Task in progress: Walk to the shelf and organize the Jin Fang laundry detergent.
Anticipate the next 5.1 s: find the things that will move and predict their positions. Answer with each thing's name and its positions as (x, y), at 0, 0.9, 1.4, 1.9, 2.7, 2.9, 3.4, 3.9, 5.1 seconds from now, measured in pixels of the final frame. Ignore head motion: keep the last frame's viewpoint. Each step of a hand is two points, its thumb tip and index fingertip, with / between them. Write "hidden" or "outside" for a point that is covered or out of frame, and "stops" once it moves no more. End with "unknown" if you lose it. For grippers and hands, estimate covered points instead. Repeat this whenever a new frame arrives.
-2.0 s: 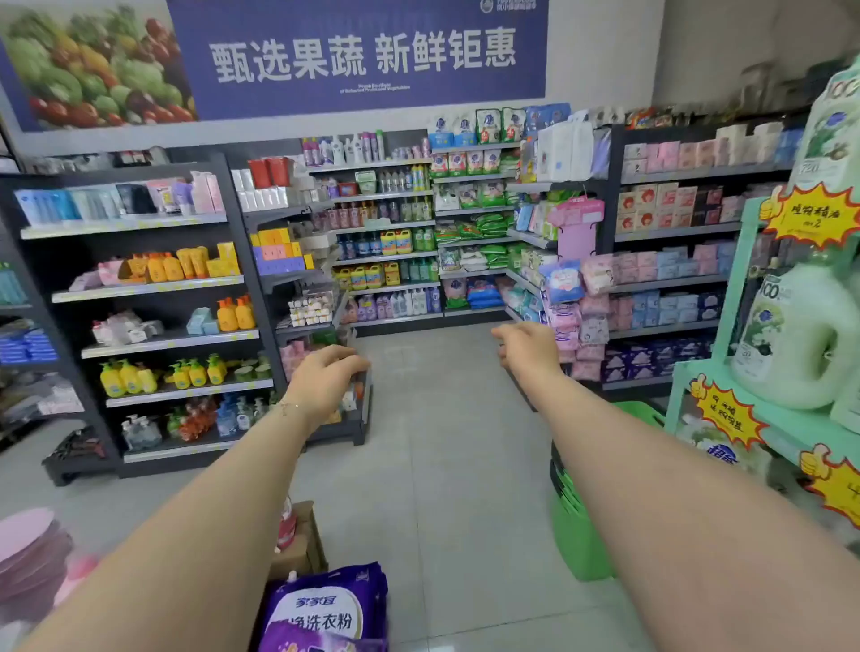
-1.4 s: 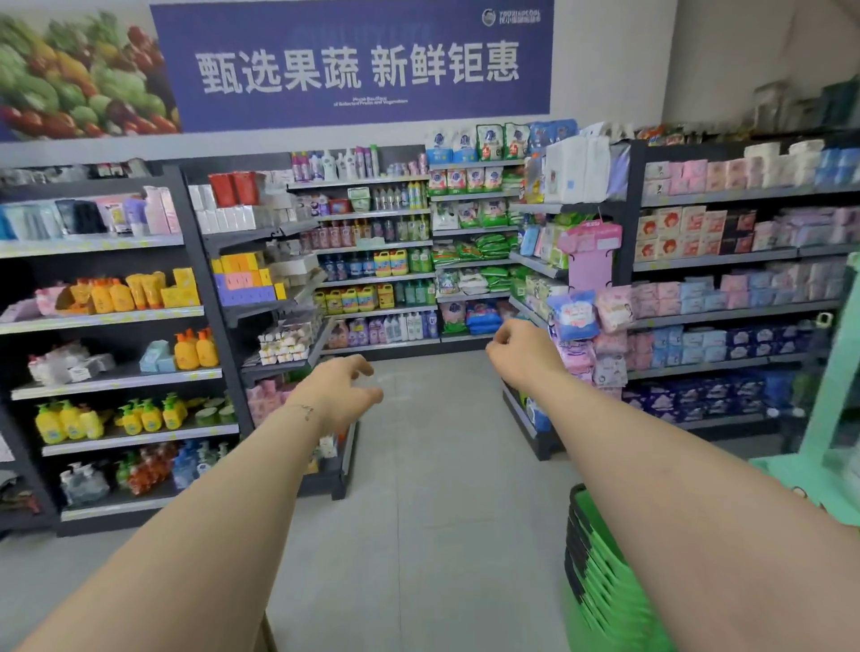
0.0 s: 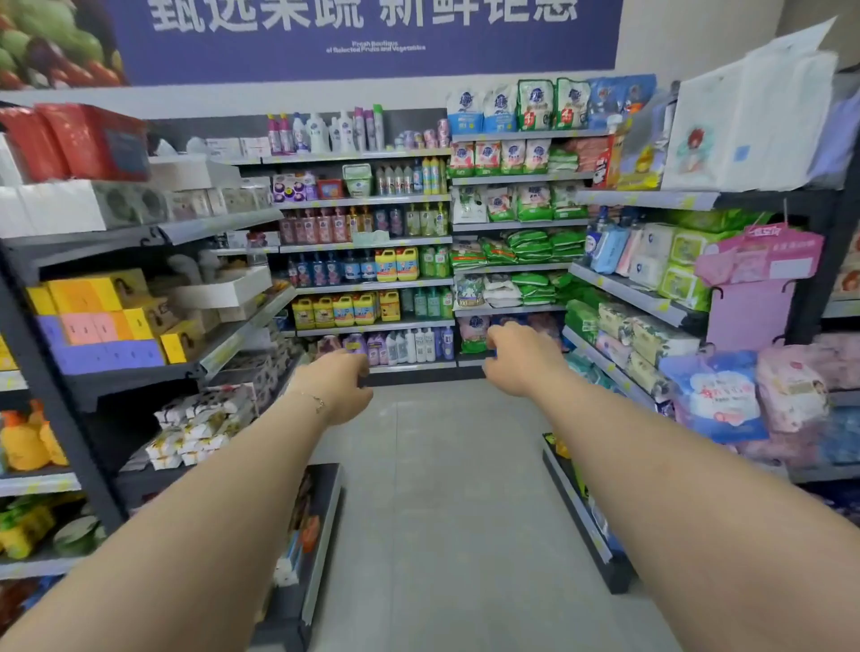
left hand: (369, 382)/(368, 366) (427, 278)/(426, 273) (455, 264)/(454, 260) (470, 243)/(469, 240) (470, 231)/(470, 227) (484, 230)/(485, 226) (523, 226)/(525, 223) (557, 221)/(559, 218) (672, 214)/(679, 211)
right hand: (487, 354)/(491, 343) (488, 267)/(488, 267) (492, 255)/(493, 254) (509, 234)/(511, 233) (503, 224)/(505, 222) (517, 224)/(520, 222) (554, 220)/(556, 218) (583, 218)/(586, 217) (694, 210)/(699, 209)

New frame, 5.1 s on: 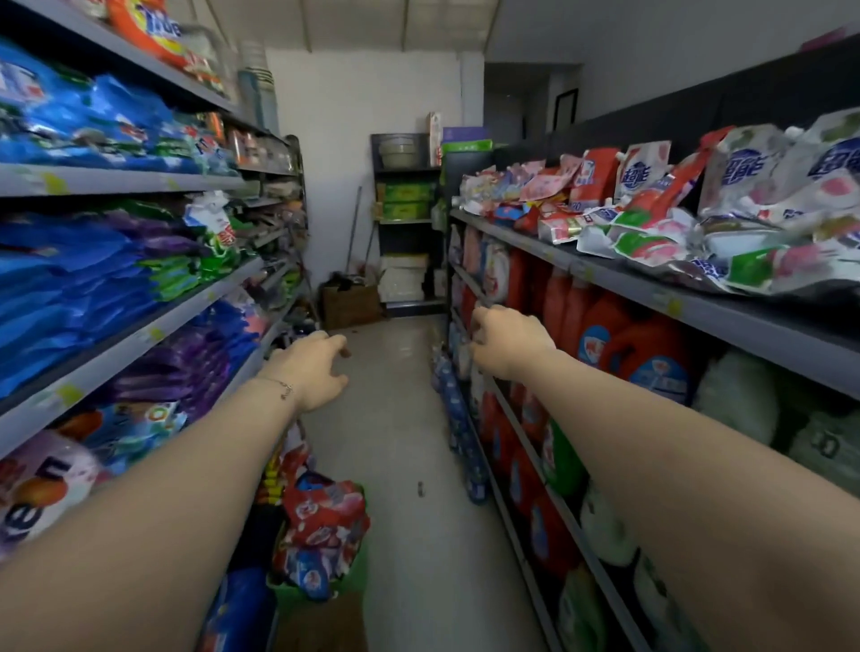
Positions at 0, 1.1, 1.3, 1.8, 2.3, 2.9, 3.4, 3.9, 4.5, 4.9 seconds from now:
left hand: (347, 368)/(348, 345) (425, 264)/(425, 252) (421, 245)/(420, 235) (421, 244)/(421, 234) (420, 228)/(420, 221) (405, 221)/(406, 216) (410, 216)/(412, 211) (418, 212)/(419, 208) (429, 212)/(431, 208) (438, 208)/(441, 205)
right hand: (475, 337)/(476, 326) (470, 249)/(474, 245) (460, 232)/(463, 227) (451, 227)/(453, 224) (442, 210)/(445, 208) (426, 209)/(428, 207) (426, 204)/(429, 202) (435, 201)/(438, 200) (445, 200)/(448, 199) (448, 199)/(451, 198)

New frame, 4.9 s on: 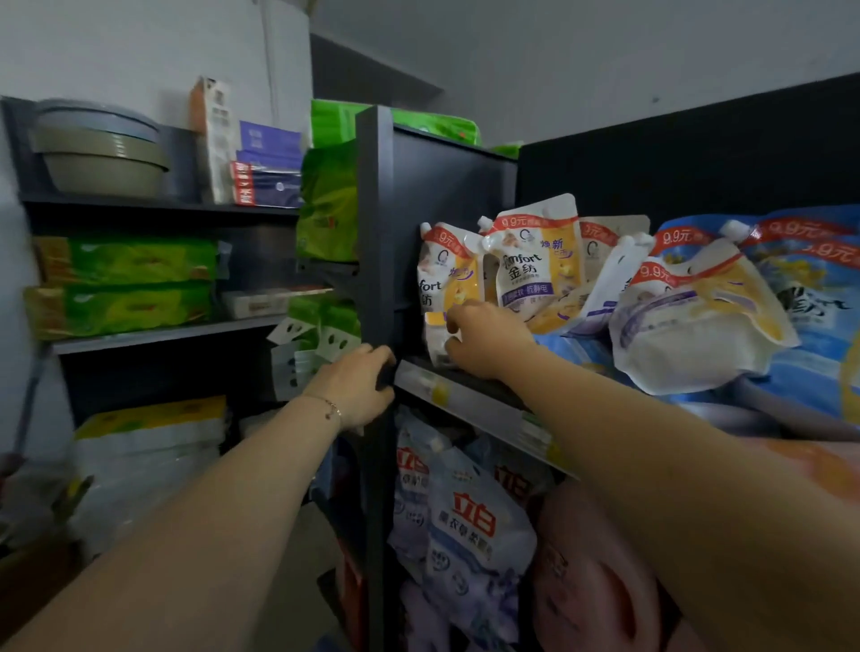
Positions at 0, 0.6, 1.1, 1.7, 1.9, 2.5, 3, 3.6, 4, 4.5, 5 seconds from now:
white and yellow Comfort pouch: (439, 341) (439, 341) (501, 322) (494, 320) (481, 318) (471, 312) (465, 305) (438, 260) (459, 243) (466, 285) (439, 287)
left hand: (395, 382)/(394, 358) (466, 333)/(457, 301) (507, 312)/(510, 309) (493, 290)/(483, 295) (479, 278)/(472, 280) (465, 261)/(461, 267) (459, 247)/(457, 257) (413, 205)/(406, 219) (415, 215)/(419, 224) (503, 329)/(478, 286) (480, 329)/(397, 292)
right hand: (452, 336)/(453, 326) (490, 305)/(497, 307) (512, 318)/(512, 312) (523, 311)/(528, 313) (526, 312)/(529, 317) (515, 323)/(533, 319) (507, 326)/(538, 322) (522, 270)/(528, 279) (426, 210)/(452, 267) (463, 287)/(477, 302) (442, 272)/(449, 274)

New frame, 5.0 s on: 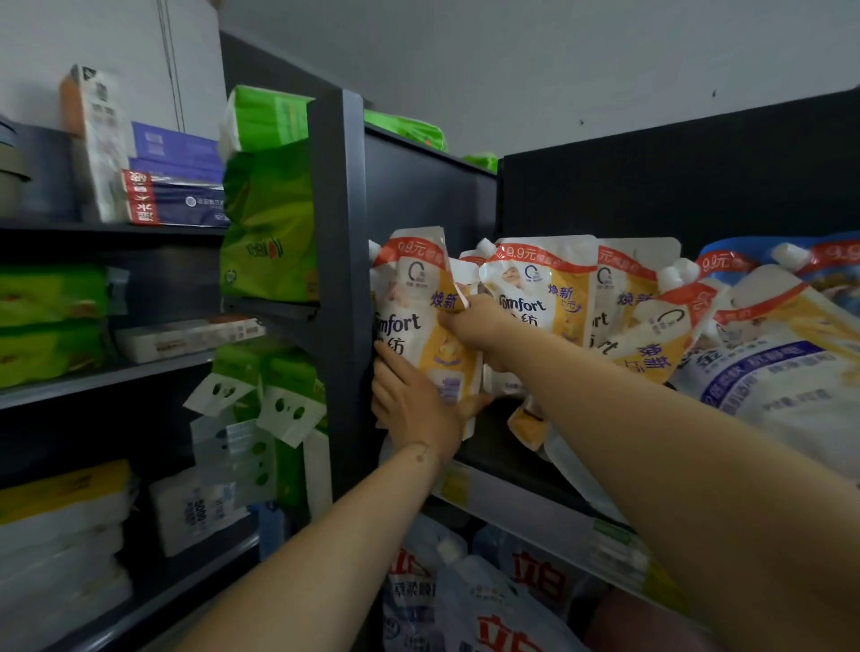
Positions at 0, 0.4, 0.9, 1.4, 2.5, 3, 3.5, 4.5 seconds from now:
white and yellow Comfort pouch: (537, 296) (537, 296) (537, 296) (535, 291) (575, 284) (603, 285) (603, 285) hidden
white and yellow Comfort pouch: (645, 343) (645, 343) (645, 343) (645, 343) (645, 343) (645, 354) (588, 334) (542, 317)
left hand: (494, 386)/(376, 342) (489, 380)/(402, 330) (501, 374)/(498, 359) (530, 370)/(529, 363) (557, 351)/(545, 359) (580, 350)/(569, 351) (525, 337)/(520, 362) (560, 387)/(521, 361)
right hand: (437, 313)/(442, 314) (438, 315)/(443, 314) (516, 341)/(512, 327) (565, 268)/(555, 252) (600, 245)/(607, 224) (692, 323)/(750, 337) (586, 260)/(578, 245) (546, 254)/(570, 233)

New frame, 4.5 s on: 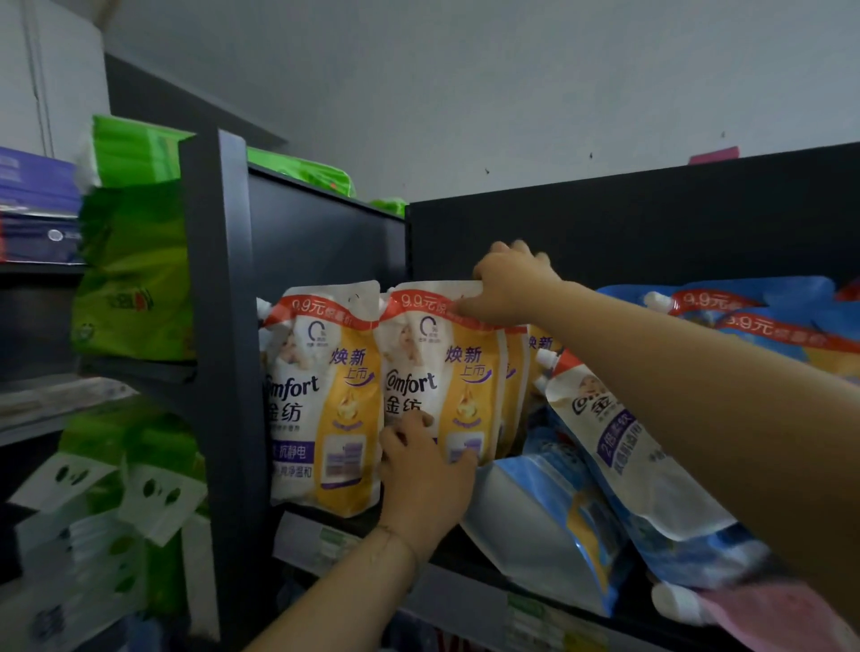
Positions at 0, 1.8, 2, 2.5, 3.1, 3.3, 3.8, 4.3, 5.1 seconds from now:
white and yellow Comfort pouch: (443, 376) (468, 387) (468, 387) (468, 387) (468, 387) (468, 387) (468, 387) (468, 387) hidden
white and yellow Comfort pouch: (629, 450) (629, 450) (629, 450) (629, 450) (686, 429) (688, 427) (708, 386) (545, 308) (438, 402)
left hand: (470, 442)/(431, 416) (397, 463)/(299, 380) (400, 462)/(304, 388) (505, 404)/(498, 396) (617, 413)/(585, 403) (601, 435)/(607, 437) (587, 426)/(598, 413) (433, 325)/(455, 323) (388, 421)/(385, 406)
right hand: (450, 304)/(473, 282) (383, 357)/(382, 362) (398, 352)/(402, 356) (606, 331)/(625, 319) (693, 362)/(711, 332) (706, 367)/(721, 358) (767, 308)/(772, 344) (653, 302)/(645, 340) (542, 396)/(533, 418)

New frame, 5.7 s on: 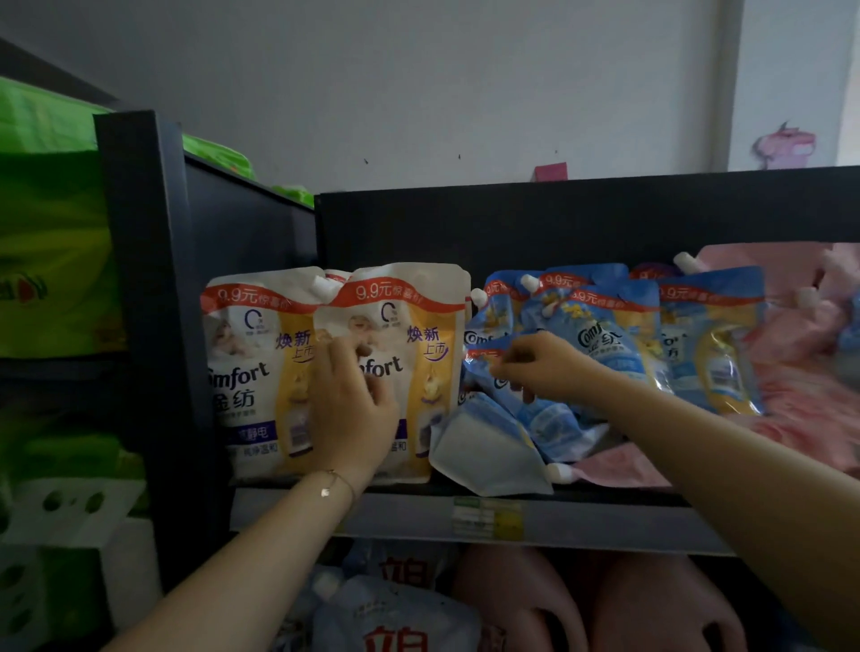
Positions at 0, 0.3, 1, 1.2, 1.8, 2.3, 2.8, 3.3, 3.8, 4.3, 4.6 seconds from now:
blue Comfort pouch: (489, 448) (505, 462) (535, 426) (544, 437) (522, 329) (510, 353) (501, 333) (492, 335) (486, 346) (482, 376) (482, 376)
blue Comfort pouch: (544, 417) (544, 417) (544, 417) (544, 417) (544, 417) (573, 423) (564, 411) (555, 361) (549, 392) (543, 362) (526, 353)
blue Comfort pouch: (611, 339) (611, 339) (611, 339) (611, 339) (611, 339) (611, 339) (611, 339) (611, 339) (589, 364) (587, 369) (591, 373)
left hand: (372, 372)/(369, 354) (478, 383)/(464, 386) (512, 349)/(522, 406) (535, 397)/(534, 413) (541, 368)/(499, 310) (518, 384)/(513, 313) (519, 388)/(497, 319) (512, 376)/(480, 322) (538, 374)/(470, 341) (601, 419)/(609, 385) (581, 384)/(546, 341)
right hand: (487, 367)/(502, 376) (485, 443)/(514, 436) (548, 411)/(569, 425) (565, 430)/(589, 440) (545, 418)/(534, 414) (514, 383)/(528, 385) (519, 372)/(523, 372) (560, 323)/(562, 339) (551, 360)/(555, 346) (633, 344)/(636, 342) (588, 328)/(619, 344)

